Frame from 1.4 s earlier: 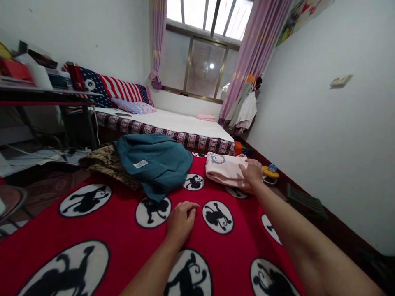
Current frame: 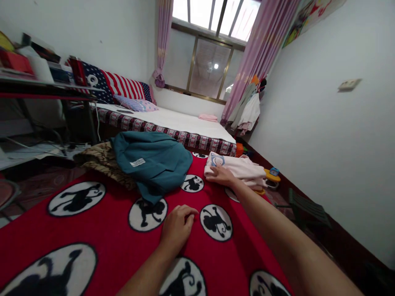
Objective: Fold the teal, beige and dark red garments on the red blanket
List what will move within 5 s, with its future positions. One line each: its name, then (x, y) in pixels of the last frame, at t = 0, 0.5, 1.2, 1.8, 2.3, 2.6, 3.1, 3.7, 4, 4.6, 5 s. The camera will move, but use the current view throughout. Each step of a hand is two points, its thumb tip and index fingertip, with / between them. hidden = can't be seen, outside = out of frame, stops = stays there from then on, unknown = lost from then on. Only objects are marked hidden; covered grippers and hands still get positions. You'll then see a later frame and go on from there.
teal jacket: (152, 162) (152, 162) (155, 159) (157, 166) (126, 278) (129, 274) (180, 273) (184, 264) (165, 265) outside (182, 283)
stack of folded pink and mustard clothes: (236, 172) (236, 173) (245, 182) stops
left hand: (192, 215)/(199, 216) (191, 213)/(199, 213) (166, 168)/(170, 159) (176, 171)/(174, 171) (76, 258)/(94, 235) (119, 222)/(119, 188) (170, 176)/(170, 149) (153, 270)/(157, 212) (106, 237)/(141, 211) (122, 195)/(125, 183) (150, 216)/(166, 194)
right hand: (209, 170)/(213, 167) (221, 173)/(226, 168) (202, 201)/(199, 200) (205, 197)/(202, 197) (203, 193)/(201, 186) (157, 216)/(163, 196) (240, 265)/(246, 226) (236, 264)/(227, 226) (263, 241)/(247, 227) (260, 250)/(252, 233) (210, 213)/(203, 184)

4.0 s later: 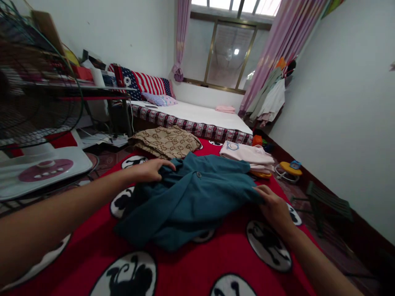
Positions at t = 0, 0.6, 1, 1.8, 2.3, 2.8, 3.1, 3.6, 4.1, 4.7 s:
teal jacket: (191, 197) (204, 219) (200, 218) (201, 231) (199, 228) (222, 184) (215, 162) (210, 186) (208, 204) (204, 214)
left hand: (159, 179)/(175, 171) (163, 161)/(163, 155) (179, 178)/(189, 167) (168, 195)/(174, 188) (144, 197)/(159, 184) (161, 149)/(165, 143) (153, 141)/(160, 138) (127, 169)/(135, 172) (172, 188)/(178, 170) (178, 187)/(184, 182)
right hand: (259, 198)/(248, 190) (255, 200)/(251, 193) (222, 183)/(216, 161) (258, 248)/(236, 220) (259, 247)/(249, 229) (271, 188)/(269, 182) (277, 182)/(266, 177) (291, 222)/(264, 213) (246, 202)/(242, 195) (241, 187)/(240, 175)

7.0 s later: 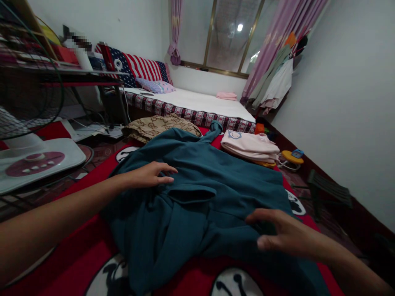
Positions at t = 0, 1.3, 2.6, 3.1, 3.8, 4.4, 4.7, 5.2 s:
teal jacket: (201, 197) (211, 193) (204, 191) (205, 186) (207, 185) (210, 184) (208, 199) (204, 178)
left hand: (174, 181)/(179, 174) (151, 164)/(151, 164) (129, 210)/(118, 214) (176, 195)/(173, 185) (167, 173)/(163, 166) (140, 178)/(136, 178) (125, 211)/(127, 209) (155, 167)/(155, 162)
right hand: (256, 238)/(247, 220) (312, 262)/(303, 248) (268, 221)/(276, 229) (205, 189)/(203, 168) (240, 184)/(238, 180) (328, 213)/(318, 211) (337, 253)/(333, 249) (270, 192)/(272, 184)

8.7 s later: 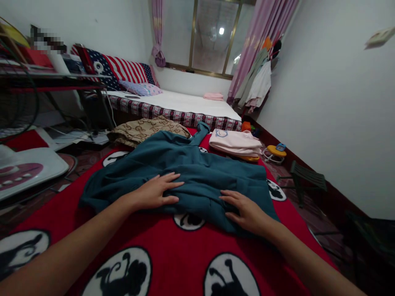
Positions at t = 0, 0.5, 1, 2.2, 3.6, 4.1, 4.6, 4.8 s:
teal jacket: (188, 179) (188, 179) (189, 178) (190, 177) (195, 177) (193, 192) (193, 189) (192, 188)
left hand: (178, 200)/(185, 184) (177, 206)/(184, 182) (109, 183)/(92, 167) (128, 190)/(130, 184) (130, 187)/(145, 192) (146, 177)/(150, 164) (140, 184)/(145, 173) (165, 156)/(165, 149)
right hand: (228, 214)/(220, 199) (212, 198)/(208, 184) (222, 229)/(216, 202) (251, 183)/(248, 180) (273, 217)/(248, 210) (239, 200)/(238, 184) (244, 194)/(235, 182) (204, 186)/(203, 173)

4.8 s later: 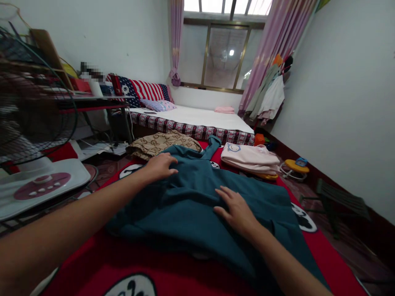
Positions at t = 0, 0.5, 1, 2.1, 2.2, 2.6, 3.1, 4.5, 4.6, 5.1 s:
teal jacket: (204, 207) (198, 208) (200, 205) (196, 214) (192, 217) (184, 212) hidden (196, 221) stops
left hand: (177, 171)/(177, 164) (201, 155)/(201, 151) (216, 144)/(216, 143) (184, 183)/(193, 168) (186, 185)/(194, 169) (205, 245)/(225, 228) unknown
right hand: (216, 207)/(215, 191) (214, 208)/(211, 199) (221, 200)/(219, 192) (255, 198)/(248, 193) (253, 234)/(245, 222) (220, 276)/(205, 244) (246, 204)/(243, 195) (297, 229)/(291, 231) (294, 229)/(289, 231) (240, 218)/(234, 215)

